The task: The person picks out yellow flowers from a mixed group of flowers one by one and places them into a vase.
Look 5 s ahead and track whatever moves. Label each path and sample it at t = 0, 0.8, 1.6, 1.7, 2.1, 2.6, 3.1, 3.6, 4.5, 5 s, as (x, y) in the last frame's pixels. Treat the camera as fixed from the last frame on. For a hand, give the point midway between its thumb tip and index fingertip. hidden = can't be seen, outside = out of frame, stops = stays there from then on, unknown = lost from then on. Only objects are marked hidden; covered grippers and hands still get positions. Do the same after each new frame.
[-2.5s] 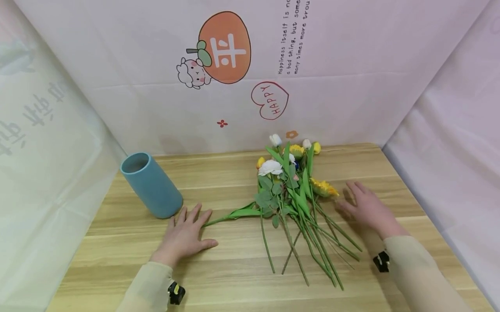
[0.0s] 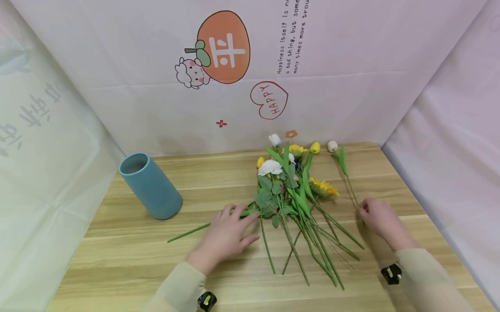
white tulip with pink tint: (347, 179) (335, 183) stops
orange-yellow tulip: (260, 208) (252, 207) (234, 198) (232, 199) (228, 202) (227, 202) (221, 193) (214, 180) (194, 137) (177, 135)
white rose spray with leaves: (278, 203) (278, 203) (278, 203) (278, 203) (279, 203) (279, 198) (298, 184) (333, 171) (362, 192) (367, 191)
left hand: (264, 224) (259, 237) (229, 218) (227, 217) (221, 215) (217, 219) (209, 212) (196, 196) (169, 144) (158, 152)
right hand: (366, 210) (347, 203) (288, 226) (287, 227) (289, 226) (294, 219) (309, 201) (345, 187) (376, 210) (369, 193)

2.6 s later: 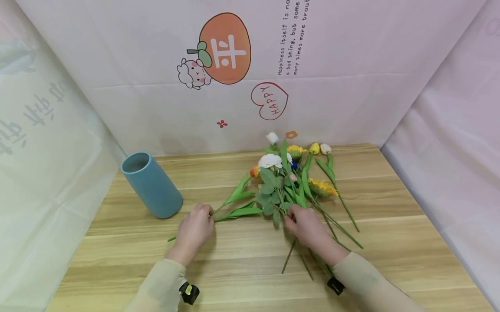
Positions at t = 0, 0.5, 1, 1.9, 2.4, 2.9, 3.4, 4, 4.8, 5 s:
orange-yellow tulip: (227, 202) (221, 193) (214, 179) (195, 136) (178, 134) (161, 139) (148, 148) (140, 159) stops
white rose spray with leaves: (279, 198) (297, 183) (331, 170) (360, 191) (365, 191) stops
pale blue-white tulip: (290, 179) (290, 179) (290, 179) (290, 179) (290, 179) (290, 179) (290, 179) (304, 183) (329, 173) (343, 174)
left hand: (216, 218) (209, 211) (197, 195) (170, 143) (160, 150) (151, 158) (148, 168) (163, 170) (207, 206) (211, 214)
right hand: (293, 219) (308, 201) (344, 187) (375, 210) (368, 193) (323, 200) (303, 193) (301, 193) (332, 183) (345, 183)

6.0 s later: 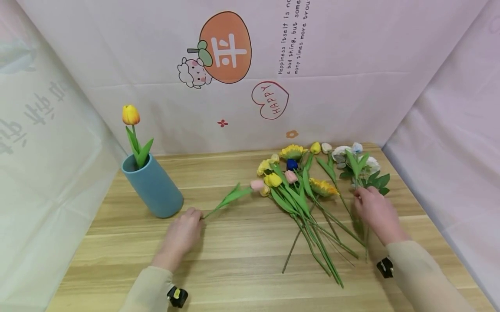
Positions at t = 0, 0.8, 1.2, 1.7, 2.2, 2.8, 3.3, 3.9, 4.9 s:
pink tulip: (218, 206) (194, 204) stops
pale yellow tulip: (295, 218) (295, 218) (288, 218) (270, 221) (266, 223) (260, 225) (232, 223) (215, 217) (220, 180)
pale yellow tulip: (295, 195) (295, 195) (289, 196) (278, 198) (277, 198) (281, 198) (288, 197) (293, 196) (297, 196)
left hand: (208, 222) (192, 220) (194, 218) (227, 217) (258, 226) (269, 237) (240, 226) (217, 219) (219, 175)
right hand: (359, 197) (320, 227) (311, 229) (284, 235) (284, 226) (282, 216) (292, 214) (306, 208) (312, 211)

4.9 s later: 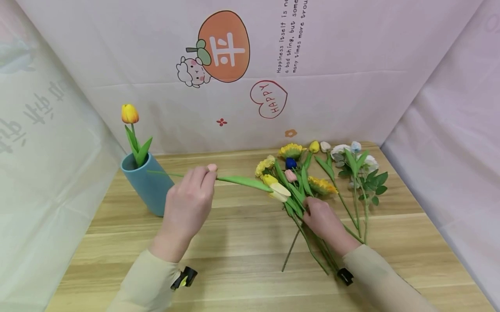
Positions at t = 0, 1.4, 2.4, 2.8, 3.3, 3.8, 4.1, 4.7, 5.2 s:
pale yellow tulip: (219, 179) (160, 144) (145, 155) stops
pale yellow tulip: (295, 194) (288, 191) (266, 195) (261, 204) (246, 214) (243, 214) (232, 213) (215, 206) (206, 187)
left hand: (217, 173) (162, 145) (159, 161) (220, 194) (242, 213) (248, 218) (236, 220) (214, 212) (201, 192)
right hand: (310, 210) (300, 210) (281, 219) (277, 225) (263, 238) (273, 232) (286, 221) (315, 213) (329, 214)

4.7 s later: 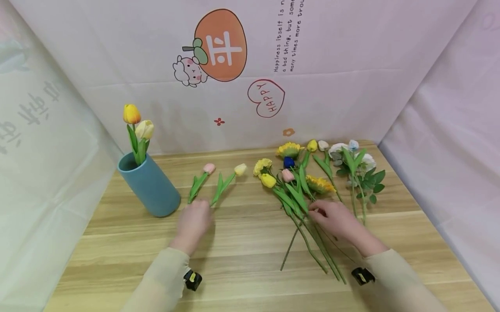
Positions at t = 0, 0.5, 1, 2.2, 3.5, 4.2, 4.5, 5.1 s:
pale yellow tulip: (213, 205) (204, 186) (202, 171) (159, 147) (144, 150) stops
dark blue tulip: (310, 197) (310, 197) (310, 197) (310, 197) (310, 197) (298, 196) (275, 197) (253, 214)
left hand: (212, 212) (199, 192) (194, 172) (155, 152) (178, 185) (216, 215) (218, 219) (227, 221)
right hand: (313, 211) (327, 213) (324, 221) unknown

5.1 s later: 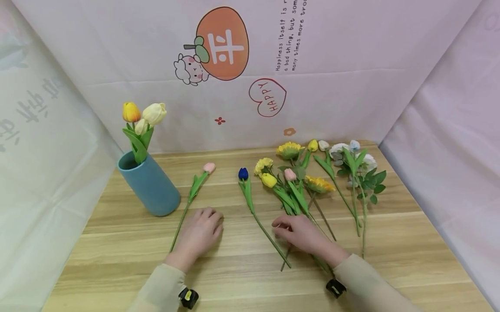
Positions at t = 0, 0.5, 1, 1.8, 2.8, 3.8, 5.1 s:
dark blue tulip: (254, 214) (254, 214) (244, 212) (222, 206) stops
pink tulip: (306, 212) (306, 212) (306, 212) (300, 213) (290, 216) (275, 215) (209, 190)
yellow carnation: (287, 199) (287, 199) (287, 199) (285, 197) (283, 196) (284, 196) (263, 197)
sunflower with brown stem: (305, 212) (305, 212) (305, 212) (305, 212) (305, 212) (302, 222) (304, 218)
left hand: (227, 221) (270, 243) (264, 246) (231, 232) (294, 275) (262, 232) (206, 215)
right hand: (278, 228) (307, 214) (320, 227) (307, 223) (297, 233) (300, 233) (275, 235)

